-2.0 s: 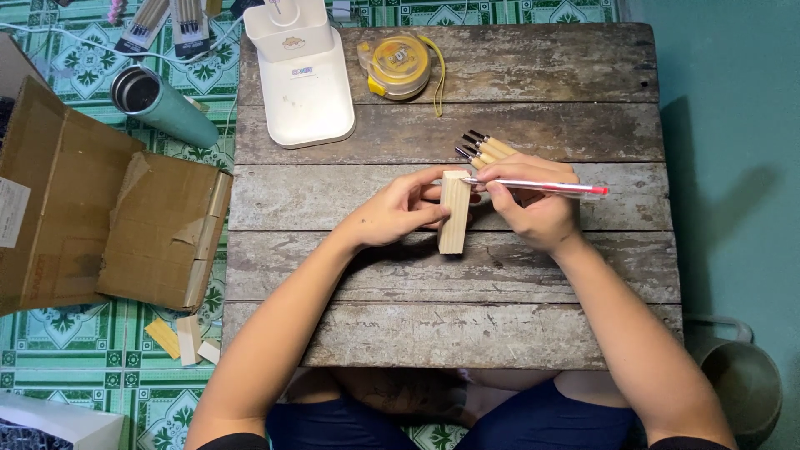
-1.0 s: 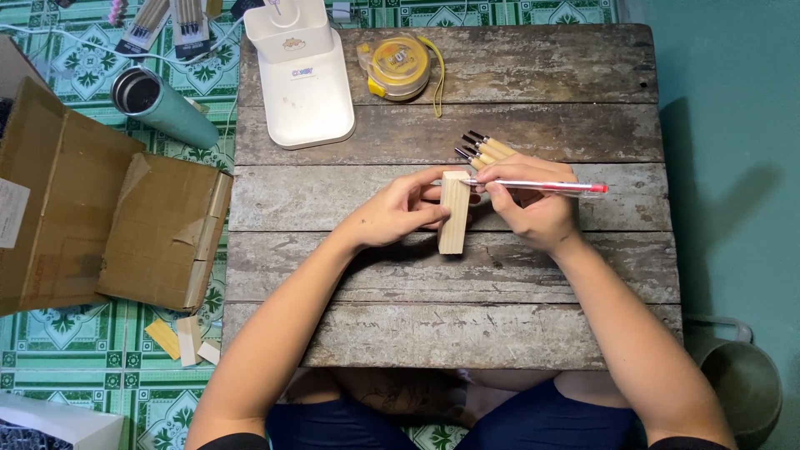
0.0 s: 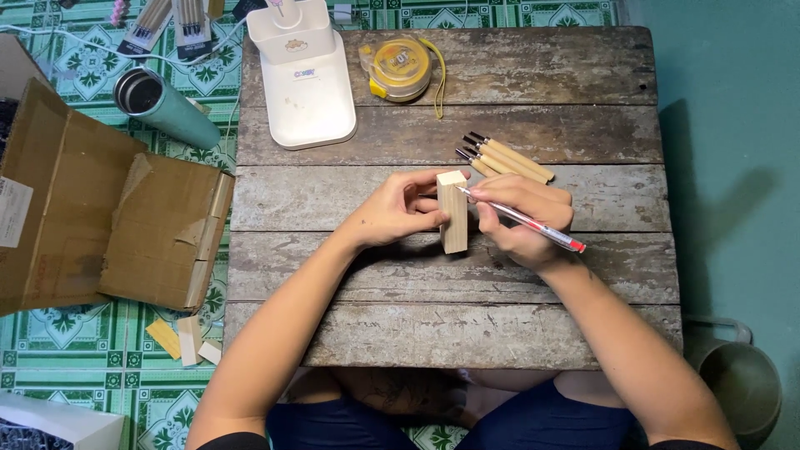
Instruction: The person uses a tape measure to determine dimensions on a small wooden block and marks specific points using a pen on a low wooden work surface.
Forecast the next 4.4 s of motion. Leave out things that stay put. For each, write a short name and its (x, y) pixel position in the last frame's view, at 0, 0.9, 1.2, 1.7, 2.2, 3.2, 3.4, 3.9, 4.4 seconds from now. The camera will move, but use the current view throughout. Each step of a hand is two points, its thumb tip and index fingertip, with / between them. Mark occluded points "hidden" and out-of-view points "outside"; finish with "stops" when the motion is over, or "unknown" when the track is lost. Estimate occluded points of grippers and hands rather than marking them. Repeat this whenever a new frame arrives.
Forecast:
small wooden block: (454, 212) (453, 211) (450, 218) (435, 229) (434, 228) (450, 219) (448, 211) stops
red and clear pen: (522, 219) (523, 211) (533, 209) (538, 209) (535, 209) (542, 198) (520, 211) (511, 209) (504, 212)
left hand: (443, 216)/(459, 170) (443, 216)/(460, 167) (441, 218)/(462, 176) (436, 222)/(464, 201) (436, 222)/(458, 208) (443, 220)/(467, 178) (438, 217)/(459, 170) (439, 216)/(458, 163) (437, 207)/(464, 166)
right hand: (474, 199)/(476, 199) (476, 196)/(477, 197) (481, 198)/(483, 197) (484, 202)/(485, 203) (484, 202)/(486, 204) (506, 176)/(492, 178) (462, 203)/(475, 194) (459, 199)/(474, 192) (450, 204)/(469, 189)

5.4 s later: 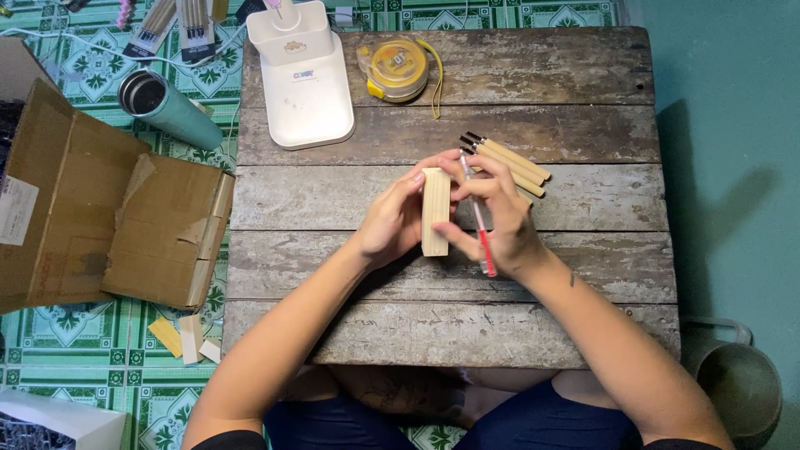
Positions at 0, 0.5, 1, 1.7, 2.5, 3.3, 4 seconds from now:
small wooden block: (436, 211) (432, 210) (435, 194) (439, 208) (431, 189) (446, 210) (447, 210)
red and clear pen: (476, 211) (469, 213) (481, 202) (481, 218) (510, 218) (521, 213) (515, 215)
left hand: (418, 173)/(456, 146) (414, 168)/(447, 145) (434, 185)/(429, 133) (429, 188)/(448, 135) (410, 165)/(436, 142) (424, 173)/(461, 183) (431, 178)/(455, 162)
right hand: (435, 220)/(458, 196) (424, 253)/(455, 200) (447, 240)/(465, 186) (430, 208)/(463, 195) (472, 202)/(486, 193) (471, 195)/(476, 187) (464, 198)/(470, 195)

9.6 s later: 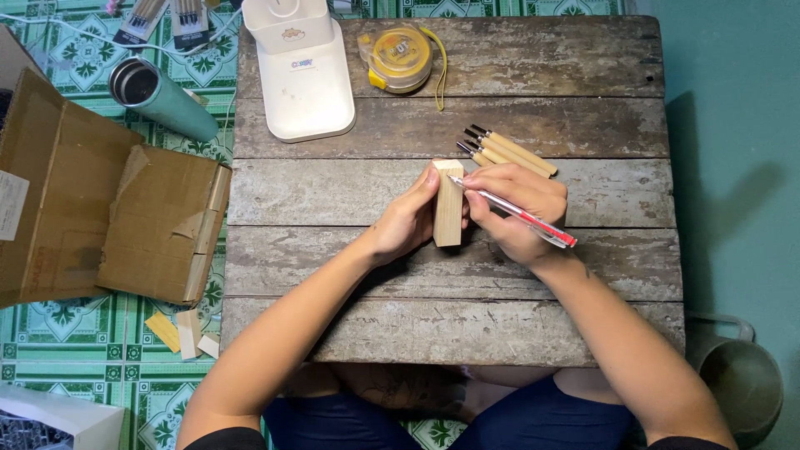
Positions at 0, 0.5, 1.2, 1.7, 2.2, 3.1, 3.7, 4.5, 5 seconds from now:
red and clear pen: (512, 210) (513, 210) (517, 208) (525, 198) (540, 181) stops
right hand: (464, 190)/(470, 189) (464, 191)/(470, 187) (468, 189)/(474, 186) (477, 182)/(480, 178) stops

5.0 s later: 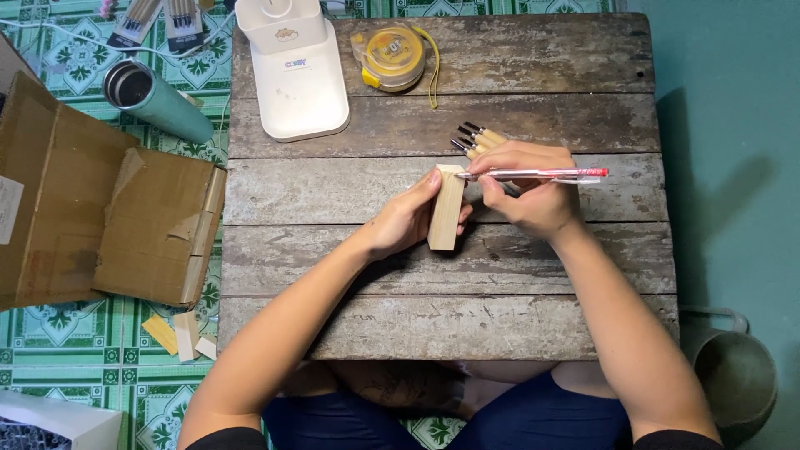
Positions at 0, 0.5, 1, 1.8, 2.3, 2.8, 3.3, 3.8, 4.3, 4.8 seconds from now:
red and clear pen: (531, 174) (533, 174) (531, 173) (532, 173) (531, 174) (532, 174) (528, 172) (530, 172) (531, 182) (520, 205)

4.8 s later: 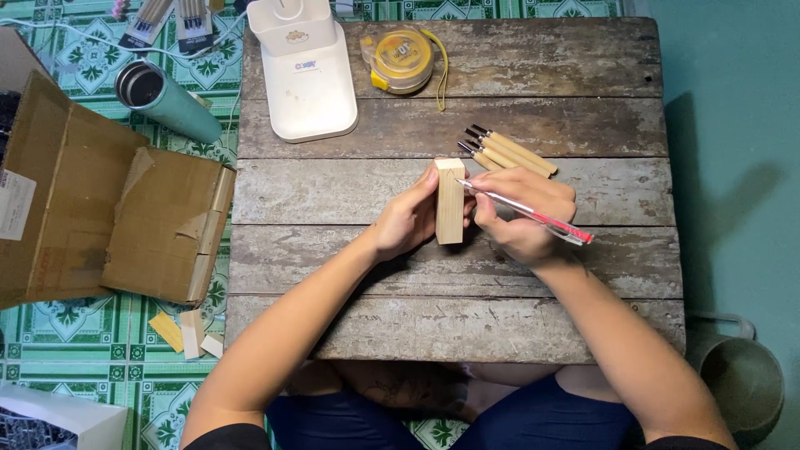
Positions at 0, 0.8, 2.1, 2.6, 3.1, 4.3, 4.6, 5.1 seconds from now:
red and clear pen: (525, 210) (515, 210) (512, 208) (513, 208) (512, 207) (520, 198) (536, 192) (541, 190)
left hand: (429, 168)/(464, 172) (431, 173)/(462, 168) (430, 175)/(453, 152) (432, 175)/(450, 150) (431, 175)/(450, 149) (429, 172)/(455, 156) (431, 171)/(465, 173) (435, 177)/(466, 161)
right hand: (471, 195)/(476, 188) (465, 195)/(470, 191) (464, 193)/(470, 189) (463, 192)/(467, 188) (463, 189)/(468, 187) (468, 182)/(471, 178) (482, 182)/(483, 179) (481, 188)/(485, 185)

